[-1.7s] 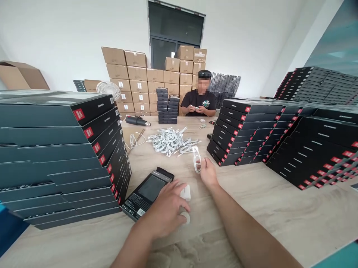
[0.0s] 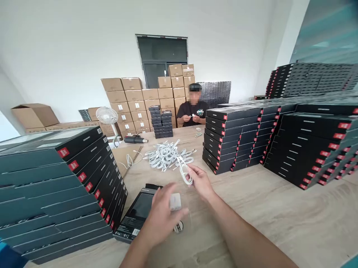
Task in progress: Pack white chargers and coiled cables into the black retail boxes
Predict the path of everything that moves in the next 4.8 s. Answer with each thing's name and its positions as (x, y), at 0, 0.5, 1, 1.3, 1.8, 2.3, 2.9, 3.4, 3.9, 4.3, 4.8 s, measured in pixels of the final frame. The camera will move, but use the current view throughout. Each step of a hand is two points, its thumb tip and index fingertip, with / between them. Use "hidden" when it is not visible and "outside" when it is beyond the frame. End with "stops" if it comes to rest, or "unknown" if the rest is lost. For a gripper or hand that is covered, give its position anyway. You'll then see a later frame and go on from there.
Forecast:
clear plastic tray with white charger: (177, 212) (177, 212) (177, 212) (177, 212) (177, 212) (177, 212) (177, 212) (177, 212) (177, 212) (180, 204) (173, 194)
coiled white cable: (185, 173) (170, 185) (163, 186) (168, 189) (169, 190) (166, 189) (168, 192) (181, 192) (189, 191) (190, 189) (183, 191)
left hand: (182, 210)/(178, 188) (174, 198)/(179, 200) (154, 188)/(156, 205) (162, 191)/(158, 211) (163, 193)/(165, 203) (167, 195)/(169, 201) (168, 193)/(170, 202) (172, 197)/(172, 206) (180, 234)/(170, 239) (179, 210)/(172, 219) (176, 199)/(174, 190)
right hand: (187, 168)/(184, 166) (171, 183)/(170, 186) (174, 182)/(176, 187) (177, 182)/(175, 169) (173, 187)/(172, 190) (168, 189)/(170, 188) (180, 177)/(177, 181) (180, 178)/(181, 184) (186, 174)/(189, 183) (188, 172)/(190, 182) (181, 178)/(184, 181)

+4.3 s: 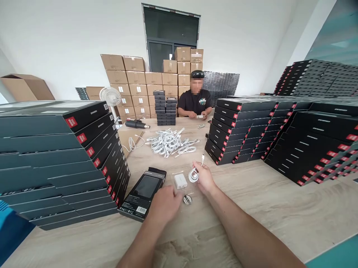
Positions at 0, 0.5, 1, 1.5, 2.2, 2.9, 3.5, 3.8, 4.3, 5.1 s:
clear plastic tray with white charger: (183, 188) (176, 178) (160, 171) (160, 171) (164, 170) (160, 175) (165, 179) (170, 181) (168, 181) (162, 181)
coiled white cable: (194, 175) (187, 176) (173, 177) (171, 181) (171, 183) (169, 187) (173, 192) (177, 192) (177, 192) (172, 191)
left hand: (182, 193)/(176, 200) (182, 182)/(178, 174) (168, 176)/(162, 171) (169, 177)/(162, 172) (172, 179)/(167, 169) (168, 180)/(164, 164) (172, 178)/(169, 167) (178, 182)/(171, 164) (176, 183)/(171, 167) (171, 183)/(166, 167)
right hand: (193, 159)/(194, 169) (187, 163)/(189, 166) (182, 171)/(175, 161) (177, 173)/(174, 168) (174, 175)/(172, 174) (181, 167)/(182, 167) (179, 169)/(180, 165) (179, 171)/(176, 164) (177, 174)/(174, 170) (177, 170)/(172, 166)

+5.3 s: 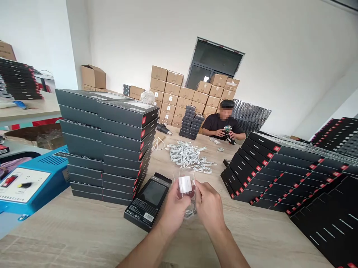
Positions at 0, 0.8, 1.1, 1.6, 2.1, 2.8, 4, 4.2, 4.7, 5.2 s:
black retail box with window: (149, 201) (149, 201) (149, 201) (149, 201) (149, 201) (156, 196) (172, 198) (167, 190) (167, 191) (181, 196)
clear plastic tray with white charger: (186, 192) (183, 193) (182, 193) (179, 192) (178, 192) (200, 193) (204, 174) (202, 176) (202, 178) (190, 186)
coiled white cable: (190, 208) (185, 210) (183, 209) (181, 206) (178, 207) (196, 203) (194, 176) (193, 179) (193, 183) hidden
left hand: (192, 199)/(192, 181) (189, 197)/(190, 183) (188, 196)/(188, 180) (183, 195)/(182, 181) (180, 194)/(182, 180) (180, 187)/(173, 174) (176, 206)/(186, 182) (177, 198)/(182, 174) (175, 202)/(181, 172) (183, 203)/(187, 169)
right hand: (199, 187)/(192, 183) (195, 194)/(188, 183) (193, 196)/(187, 181) (193, 195)/(187, 179) (192, 191)/(187, 178) (214, 184)/(213, 176) (217, 180)/(220, 175) (219, 180)/(220, 173) (218, 181)/(219, 171) (215, 184)/(206, 178)

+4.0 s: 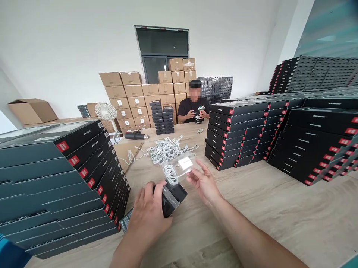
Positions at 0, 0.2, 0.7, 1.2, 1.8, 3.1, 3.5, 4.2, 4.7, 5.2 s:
black retail box with window: (156, 206) (148, 202) (148, 203) (161, 201) (170, 197) (174, 206) (174, 200) (174, 205) (175, 208) (163, 190)
clear plastic tray with white charger: (180, 167) (178, 170) (178, 172) (167, 186) (173, 186) (173, 199) (176, 200) (175, 203) (175, 209) (165, 187)
left hand: (162, 213)/(165, 184) (161, 204)/(158, 179) (159, 209)/(156, 177) (165, 206)/(158, 172) (184, 203)/(155, 172) (182, 220)/(171, 185) (166, 194)/(160, 185) (159, 194)/(158, 190) (158, 197)/(166, 195) (176, 209)/(184, 199)
right hand: (191, 168)/(196, 160) (191, 168)/(195, 158) (191, 168)/(193, 158) (185, 174)/(179, 172) (185, 181)/(179, 173) (183, 211)/(174, 176) (184, 177)/(183, 168) (182, 187)/(185, 181) (182, 192)/(180, 194) (171, 178)/(172, 172)

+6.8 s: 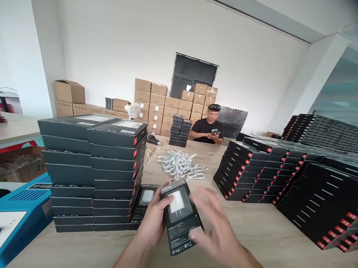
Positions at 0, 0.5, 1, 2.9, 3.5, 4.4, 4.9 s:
black retail box with window: (181, 217) (184, 202) (198, 208) hidden (126, 241) stops
clear plastic tray with white charger: (178, 205) hidden hidden (205, 231) (202, 247) (202, 255) (202, 255)
coiled white cable: hidden hidden hidden hidden hidden (200, 192) (198, 200)
right hand: (190, 228)/(191, 198) (189, 222)/(190, 205) (207, 219)/(198, 197) (204, 200)/(204, 208) (200, 183)/(196, 174) (206, 192)/(199, 196) (204, 195)/(198, 199)

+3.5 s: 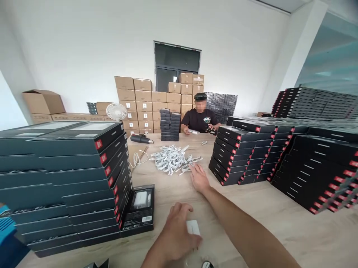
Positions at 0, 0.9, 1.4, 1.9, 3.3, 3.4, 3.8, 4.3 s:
clear plastic tray with white charger: (197, 240) (198, 248) stops
coiled white cable: hidden (188, 187) (186, 195) (187, 194) (190, 206) (189, 203) (185, 202) (185, 202)
left hand: (197, 243)/(194, 214) (186, 197)/(188, 198) (182, 196)/(185, 210) (187, 204)/(185, 207) (184, 199)/(176, 217) (185, 199)/(177, 217) (180, 197)/(175, 217) (183, 205)/(176, 221)
right hand: (193, 175)/(188, 167) (194, 185)/(188, 190) (191, 189)/(187, 194) (196, 182)/(191, 185) (198, 206)/(197, 205) (196, 203)/(195, 204) (193, 199)/(193, 200) (190, 197)/(190, 198)

